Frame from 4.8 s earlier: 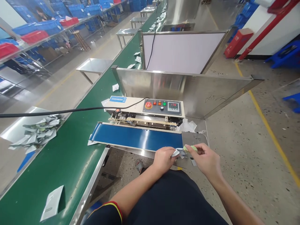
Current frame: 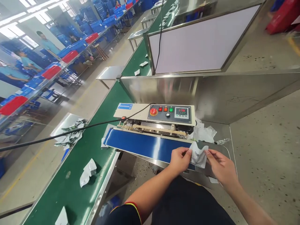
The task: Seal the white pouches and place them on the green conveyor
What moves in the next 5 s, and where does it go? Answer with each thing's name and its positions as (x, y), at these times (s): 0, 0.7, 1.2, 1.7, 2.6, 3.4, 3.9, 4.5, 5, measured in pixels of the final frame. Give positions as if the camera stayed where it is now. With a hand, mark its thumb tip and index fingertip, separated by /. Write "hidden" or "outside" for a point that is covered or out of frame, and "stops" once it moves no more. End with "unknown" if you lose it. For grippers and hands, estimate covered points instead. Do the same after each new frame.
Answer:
white pouch: (199, 155) (160, 151) (103, 135) (103, 135) (103, 135) hidden hidden hidden hidden
white pouch: hidden hidden (107, 133) (96, 132) (195, 149) (96, 139) stops
white pouch: hidden hidden hidden hidden hidden (89, 149) (100, 134) (72, 165) (145, 201)
white pouch: hidden hidden hidden hidden hidden hidden hidden (135, 150) (175, 160)
left hand: (192, 149)/(193, 153) (163, 139)/(167, 143) unknown
right hand: (204, 149)/(203, 150) (190, 145)/(194, 148) unknown

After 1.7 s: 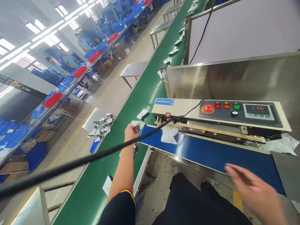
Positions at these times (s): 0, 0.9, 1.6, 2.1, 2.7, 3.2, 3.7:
white pouch: (136, 125) outside (160, 133) (160, 133) (160, 133) (160, 133) hidden
white pouch: hidden hidden (132, 143) (136, 128) (200, 176) hidden hidden
white pouch: hidden hidden hidden hidden (167, 149) (229, 168) outside
left hand: (135, 124)/(134, 126) (264, 147)/(258, 158) (138, 142)/(133, 139) (139, 130)/(140, 131) (173, 145)/(171, 146) (269, 160)/(254, 154) (275, 156)/(270, 159)

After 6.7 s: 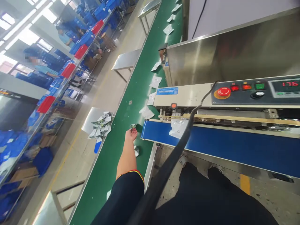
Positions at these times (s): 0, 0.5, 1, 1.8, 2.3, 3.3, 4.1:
white pouch: hidden (136, 147) (134, 142) outside outside (249, 134) (249, 134)

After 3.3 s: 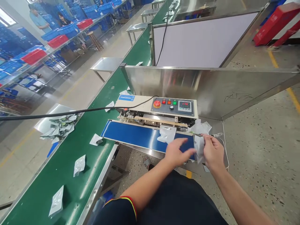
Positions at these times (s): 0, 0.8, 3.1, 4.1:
white pouch: (199, 147) (193, 139) (94, 130) (94, 130)
white pouch: hidden hidden (98, 140) (93, 159)
left hand: (191, 146)/(187, 137) (185, 133)/(182, 139) (108, 137)/(103, 140) (94, 156)/(99, 156)
right hand: (205, 133)/(200, 135) (196, 134)/(198, 136) (112, 162)/(120, 163) (106, 156)/(109, 155)

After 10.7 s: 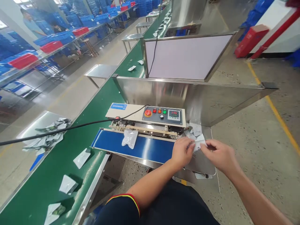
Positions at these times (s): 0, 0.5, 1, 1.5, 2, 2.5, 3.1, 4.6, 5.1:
white pouch: (198, 142) (193, 152) (179, 151) (91, 133) (91, 133) (91, 133) (91, 133) hidden hidden
white pouch: hidden hidden hidden (74, 171) (83, 151) (91, 132) (177, 154) (146, 142) (146, 142)
white pouch: hidden hidden hidden hidden hidden hidden hidden (91, 153) (93, 147)
left hand: (194, 145)/(195, 143) (186, 147)/(188, 151) (175, 140)/(176, 144) (129, 145)/(130, 144) unknown
right hand: (203, 143)/(204, 145) (192, 150)/(192, 152) (186, 143)/(188, 146) (177, 155)/(180, 155) unknown

